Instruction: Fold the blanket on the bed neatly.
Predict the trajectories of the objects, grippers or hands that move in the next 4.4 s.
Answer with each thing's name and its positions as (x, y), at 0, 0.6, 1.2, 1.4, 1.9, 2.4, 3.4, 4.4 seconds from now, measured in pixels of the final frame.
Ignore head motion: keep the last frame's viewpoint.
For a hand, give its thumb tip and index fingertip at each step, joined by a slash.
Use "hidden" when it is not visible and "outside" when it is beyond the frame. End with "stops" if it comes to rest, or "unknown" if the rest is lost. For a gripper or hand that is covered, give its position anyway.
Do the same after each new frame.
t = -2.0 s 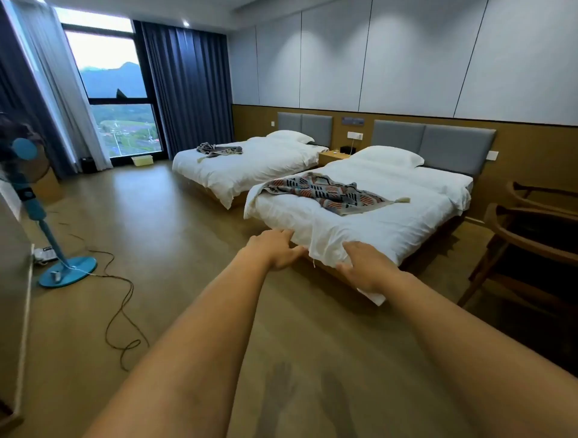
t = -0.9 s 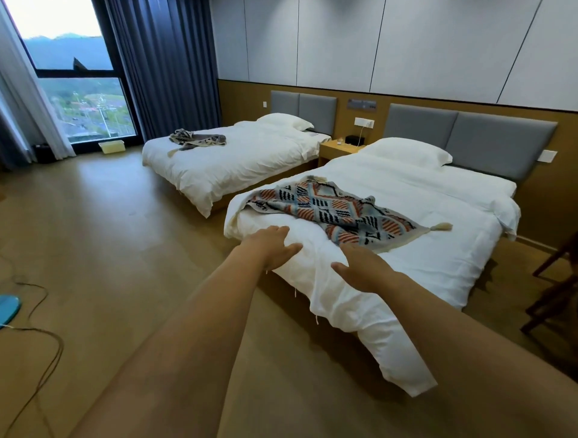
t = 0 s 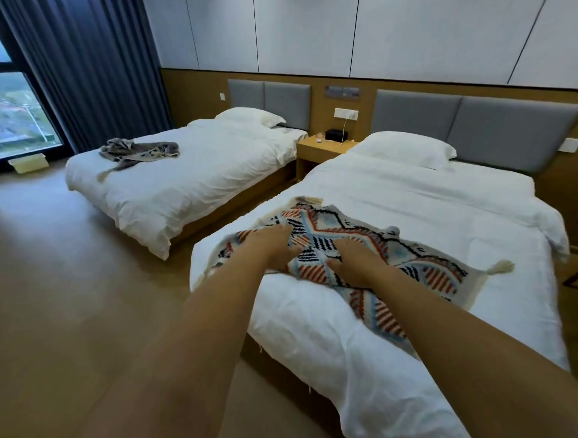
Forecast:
patterned knit blanket with tassels: (341, 262) (341, 262) (341, 262) (341, 262) (311, 263) (304, 222) (319, 230) (346, 226)
left hand: (303, 247)/(291, 224) (299, 186)/(294, 178) (291, 188)/(290, 186) (291, 192)/(291, 191) (300, 203)/(302, 195) (300, 174)/(300, 176) (309, 199)/(308, 195) (400, 220)/(402, 219)
right hand: (325, 259)/(331, 242) (314, 190)/(319, 185) (301, 188)/(307, 191) (301, 193)/(306, 195) (309, 207)/(316, 203) (315, 180)/(313, 180) (315, 203)/(321, 200) (421, 238)/(426, 243)

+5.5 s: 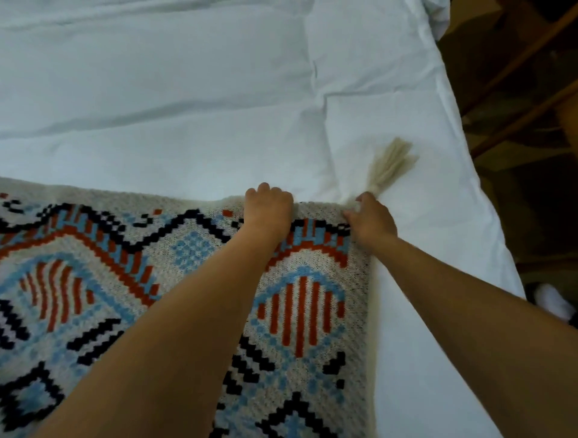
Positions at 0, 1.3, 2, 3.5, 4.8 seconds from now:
patterned knit blanket with tassels: (117, 352) (103, 343) outside outside outside
left hand: (277, 208)/(279, 198) (338, 259)/(326, 224) outside outside outside
right hand: (346, 206)/(357, 201) (344, 252)/(386, 224) outside outside outside

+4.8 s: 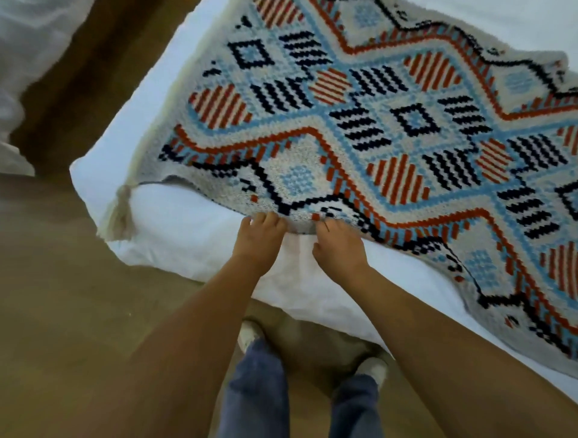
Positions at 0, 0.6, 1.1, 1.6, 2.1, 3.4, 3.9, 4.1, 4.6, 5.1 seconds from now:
patterned knit blanket with tassels: (411, 122) (399, 121) (373, 110) (333, 85) (268, 69) (437, 131) (433, 128) (430, 128) (472, 133) (519, 163)
left hand: (274, 233)/(281, 214) (242, 204)/(250, 194) (168, 199)/(169, 173) (162, 161)/(138, 162) (101, 145)/(93, 149) (415, 304)/(421, 293) (409, 271)/(432, 260) (408, 263)/(421, 256) (497, 300)/(479, 292) outside
right hand: (321, 237)/(317, 221) (281, 236)/(275, 224) (215, 199)/(220, 196) (169, 156)/(176, 150) (127, 170)/(140, 145) (457, 355)/(459, 333) (464, 315)/(463, 294) (470, 307)/(464, 292) (530, 308)/(535, 317) outside

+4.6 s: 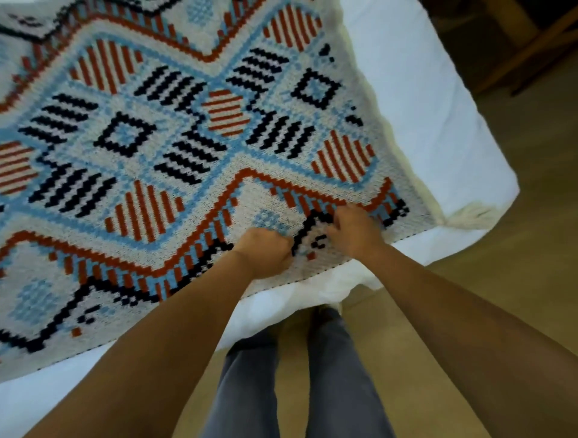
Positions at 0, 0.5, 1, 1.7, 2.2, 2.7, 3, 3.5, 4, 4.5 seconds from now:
patterned knit blanket with tassels: (131, 137) (196, 131) (133, 160) (38, 202) outside outside outside outside outside outside
left hand: (294, 245)/(281, 247) (385, 201)/(376, 199) (355, 217)/(340, 214) (24, 357)/(35, 354) outside outside outside outside outside outside
right hand: (329, 223)/(336, 228) (403, 192)/(417, 191) (332, 193)/(339, 199) (47, 244)/(72, 250) outside outside outside outside outside outside

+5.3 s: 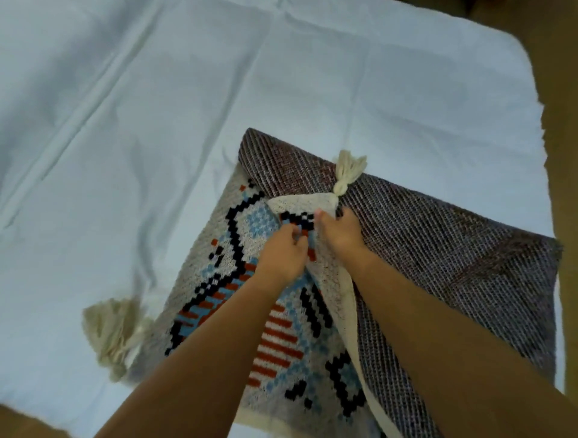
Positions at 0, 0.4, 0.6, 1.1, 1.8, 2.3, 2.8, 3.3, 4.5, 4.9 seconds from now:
patterned knit blanket with tassels: (370, 298) (367, 311) (342, 320) (324, 307) (313, 310) (315, 303) (339, 314) (347, 283) (354, 310) (354, 310)
left hand: (305, 232)/(302, 230) (212, 234)/(240, 260) (172, 304)/(173, 332) (136, 372)/(141, 363) (88, 418)/(86, 416) (78, 374)/(97, 370) (188, 306)/(186, 309) (209, 242)/(202, 252) (314, 297)/(302, 265) (450, 351)/(437, 321)
right hand: (319, 209)/(327, 209) (214, 282)/(216, 288) (154, 354)/(156, 344) (141, 356)/(158, 348) (106, 410)/(116, 406) outside/(102, 401) (185, 337)/(188, 337) (206, 214)/(225, 230) (381, 327)/(378, 329) (522, 392)/(522, 394)

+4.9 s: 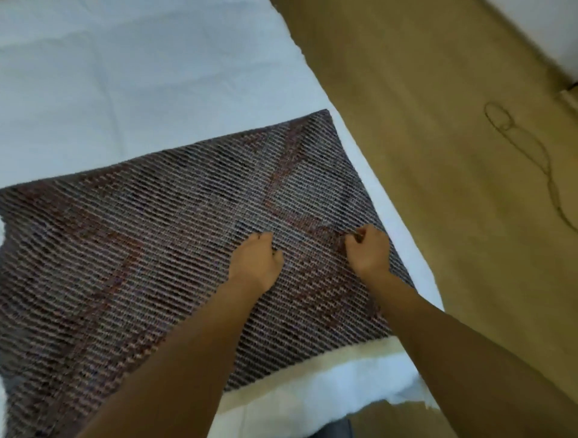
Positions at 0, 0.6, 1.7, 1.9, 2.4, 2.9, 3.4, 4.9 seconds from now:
patterned knit blanket with tassels: (203, 275) (240, 249) (168, 287) (157, 283) (143, 285) (120, 285) (98, 316) (143, 279)
left hand: (279, 247)/(267, 232) (383, 207)/(342, 193) (89, 261)/(96, 260) (24, 288)/(35, 286) outside/(5, 311) (42, 404)/(36, 388) outside (34, 192)/(2, 187)
right hand: (349, 236)/(355, 236) (370, 223)/(381, 237) (104, 349)/(121, 339) (45, 372)/(68, 362) (14, 394)/(40, 373) outside/(96, 428) outside (87, 179)/(106, 171)

